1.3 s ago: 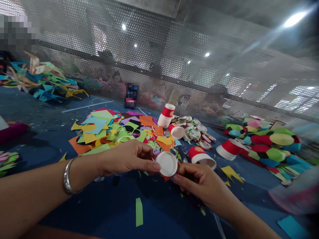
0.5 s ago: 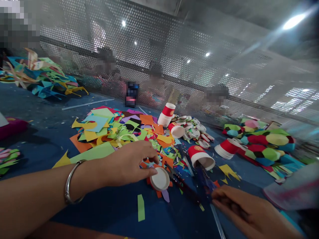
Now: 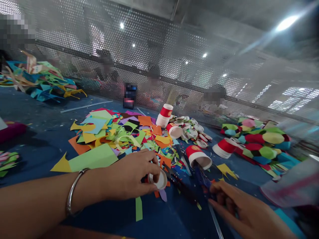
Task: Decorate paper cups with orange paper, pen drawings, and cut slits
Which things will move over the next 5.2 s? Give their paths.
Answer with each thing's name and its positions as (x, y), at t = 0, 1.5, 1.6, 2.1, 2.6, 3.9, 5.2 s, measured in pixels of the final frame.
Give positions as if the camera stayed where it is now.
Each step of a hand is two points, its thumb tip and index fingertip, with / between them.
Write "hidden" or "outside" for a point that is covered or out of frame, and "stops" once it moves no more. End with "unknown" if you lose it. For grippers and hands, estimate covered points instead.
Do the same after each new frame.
white paper cup base with orange and purple paper tabs: (158, 179) (155, 186) stops
pen with translucent barrel and black ends: (185, 164) (173, 163) (174, 163) (191, 168) (186, 174) (186, 181) (188, 184)
left hand: (159, 190)/(159, 186) (154, 162)/(160, 157) (155, 164)/(158, 162) (163, 178)/(168, 167) (157, 202)/(166, 164) (154, 200)/(164, 168) (154, 200)/(165, 166)
right hand: (213, 201)/(210, 192) (192, 167)/(193, 168) (192, 164)/(192, 164) (177, 165)/(174, 169) (175, 173)/(172, 175) (174, 178)/(170, 180) (176, 179)/(171, 182)

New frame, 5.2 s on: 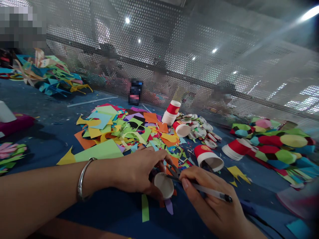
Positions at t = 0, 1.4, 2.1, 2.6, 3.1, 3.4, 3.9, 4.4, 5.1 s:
pen with translucent barrel and black ends: (200, 188) (202, 187) (205, 189) (205, 188) (198, 178) stops
right hand: (186, 181)/(180, 184) (188, 179)/(184, 186) (189, 181)/(185, 188) (189, 179)/(187, 190) (185, 171)/(186, 185) (184, 172)/(184, 186) stops

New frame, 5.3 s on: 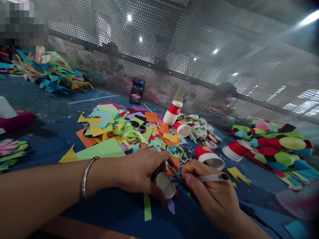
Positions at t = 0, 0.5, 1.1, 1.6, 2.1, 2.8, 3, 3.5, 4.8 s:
right hand: (188, 173)/(187, 185) (187, 174)/(187, 187) (187, 170)/(184, 180) (187, 171)/(184, 181) (187, 171)/(184, 180) (186, 172)/(183, 182) (185, 170)/(180, 178) stops

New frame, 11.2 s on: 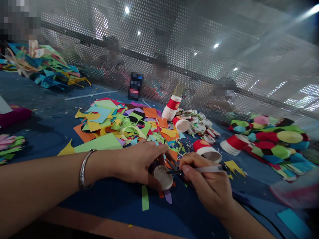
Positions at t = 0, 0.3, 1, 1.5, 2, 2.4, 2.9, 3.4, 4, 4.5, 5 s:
right hand: (186, 164)/(181, 172) (185, 164)/(181, 172) (184, 165)/(181, 174) (186, 164)/(182, 174) (188, 165)/(184, 175) (190, 165)/(185, 175) (188, 166)/(184, 176) stops

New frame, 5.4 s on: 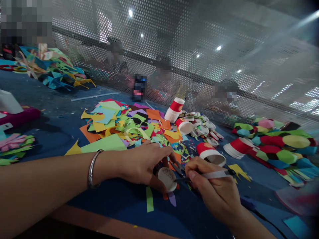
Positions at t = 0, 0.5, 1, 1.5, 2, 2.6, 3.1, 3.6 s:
white paper cup base with orange and purple paper tabs: (167, 179) (167, 180) (167, 179) (166, 179) (168, 177) (165, 170) stops
pen with translucent barrel and black ends: (203, 176) (202, 176) (198, 170) (187, 159) (205, 159) (200, 158) (208, 157) (203, 158)
left hand: (167, 196)/(177, 165) (166, 194)/(177, 165) (167, 196)/(177, 164) (169, 195)/(172, 167) (171, 193)/(177, 162) (167, 187)/(179, 157) (167, 184)/(177, 150) (163, 184)/(179, 151)
right hand: (191, 169)/(190, 181) (190, 170)/(188, 181) (187, 166)/(189, 179) (178, 160)/(184, 172) (191, 155)/(191, 166) (189, 150)/(184, 164) (196, 149)/(189, 163) (193, 151)/(188, 165)

